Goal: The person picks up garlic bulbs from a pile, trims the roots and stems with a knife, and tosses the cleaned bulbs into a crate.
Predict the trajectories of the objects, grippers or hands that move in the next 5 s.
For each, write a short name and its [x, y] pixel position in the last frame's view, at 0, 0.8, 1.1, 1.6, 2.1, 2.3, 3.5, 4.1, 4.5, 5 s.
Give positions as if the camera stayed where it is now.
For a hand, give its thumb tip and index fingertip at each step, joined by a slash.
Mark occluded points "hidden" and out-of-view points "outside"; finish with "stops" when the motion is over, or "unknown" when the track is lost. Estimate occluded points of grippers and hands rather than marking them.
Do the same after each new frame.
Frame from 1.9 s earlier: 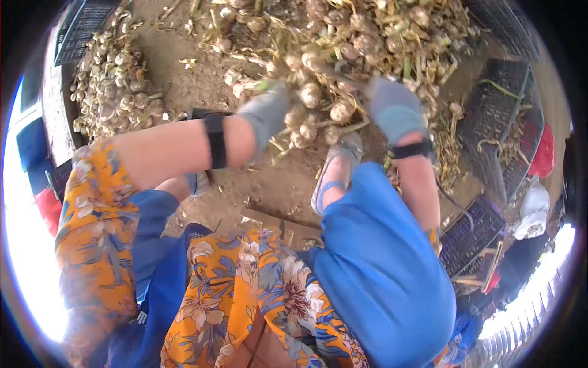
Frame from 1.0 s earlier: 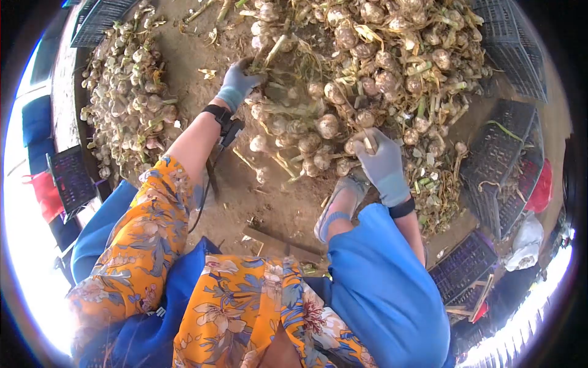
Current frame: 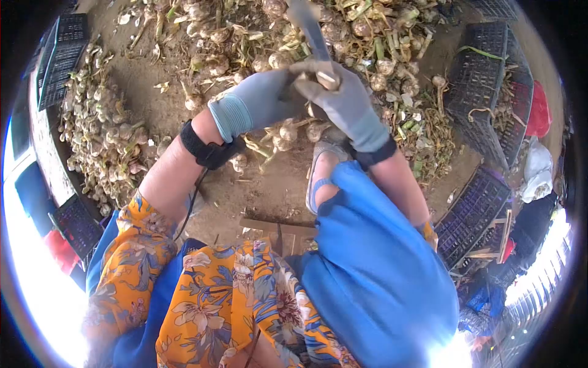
curved knife: [314, 41] [266, 102] [272, 104] [398, 84] [302, 83] [251, 105] [330, 91] [280, 116] [402, 93] [330, 80]
garlic bulb: [292, 90] [275, 81] [278, 89] [108, 107] hidden hidden hidden hidden hidden hidden
garlic bulb: [193, 102] [193, 102] [193, 102] [193, 102] [199, 104] [237, 117] [264, 99] [267, 105] [114, 112] hidden
left hand: [297, 105]/[292, 79] [293, 100]/[288, 58] [290, 122]/[284, 79] [139, 108]/[131, 98] [203, 92]/[209, 86] [249, 116]/[261, 104] [292, 110]/[283, 83] [291, 131]/[271, 94] [146, 98]/[152, 92] [225, 57]/[227, 50]
right hand: [309, 81]/[308, 72] [315, 105]/[314, 87] [312, 106]/[312, 90] [386, 91]/[388, 88] [319, 104]/[323, 97] [285, 114]/[282, 99] [322, 101]/[324, 98] [310, 121]/[308, 101] [391, 104]/[391, 100] [336, 102]/[340, 93]

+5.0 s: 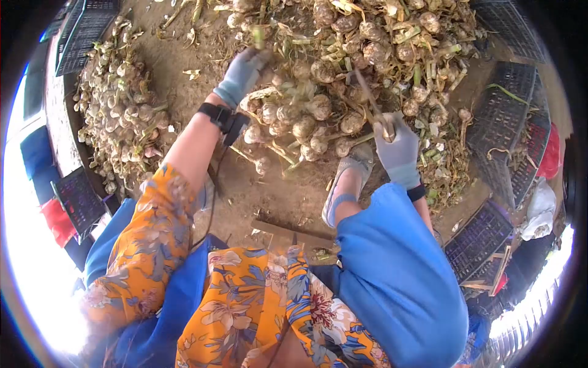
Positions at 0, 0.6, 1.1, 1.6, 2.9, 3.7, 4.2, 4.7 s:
curved knife: [372, 101] [373, 68] [348, 112] [326, 125] [397, 100] [312, 94] [406, 66] [325, 119]
garlic bulb: [262, 61] [342, 109] [331, 107] [336, 117] hidden hidden hidden hidden
garlic bulb: hidden hidden hidden hidden [240, 40] [317, 104] [344, 106] [333, 99]
left hand: [267, 56]/[269, 49] [343, 124]/[343, 98] [339, 138]/[349, 92] [344, 149]/[331, 98] [247, 40]/[242, 37] [329, 109]/[330, 108] [353, 127]/[356, 88] [347, 131]/[338, 89]
right hand: [374, 125]/[379, 116] [361, 102]/[354, 100] [368, 134]/[375, 120] [356, 134]/[360, 120] [391, 124]/[391, 122] [352, 117]/[353, 106] [372, 98]/[362, 93] [369, 134]/[372, 123]

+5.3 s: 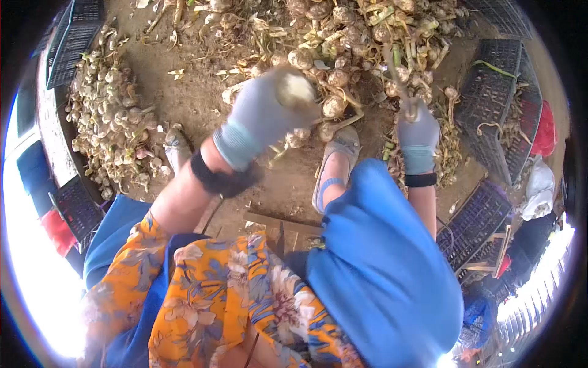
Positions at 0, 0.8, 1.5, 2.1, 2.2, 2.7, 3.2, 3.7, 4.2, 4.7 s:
curved knife: [401, 85] [344, 74] [392, 49] [304, 98] [301, 98] [345, 82] [395, 77] [334, 74] [359, 89] [355, 58]
garlic bulb: hidden [235, 49] [329, 76] [313, 78] [313, 79] [313, 110] hidden hidden hidden hidden
garlic bulb: hidden hidden hidden [229, 20] [229, 20] [229, 20] [229, 20] [260, 44] [295, 95] [321, 83]
left hand: [304, 107]/[297, 72] [234, 35]/[241, 34] [339, 95]/[339, 57] [327, 111]/[326, 66] [327, 113]/[326, 67] [325, 129]/[316, 92] [181, 50]/[164, 35] [260, 39]/[265, 36] [301, 95]/[311, 91] [325, 103]/[327, 73]
right hand: [399, 107]/[403, 104] [349, 100]/[353, 93] [359, 76]/[347, 72] [347, 112]/[350, 95] [344, 112]/[348, 95] [360, 110]/[364, 102] [382, 102]/[381, 99] [346, 94]/[349, 84] [347, 91]/[350, 87] [337, 96]/[331, 91]

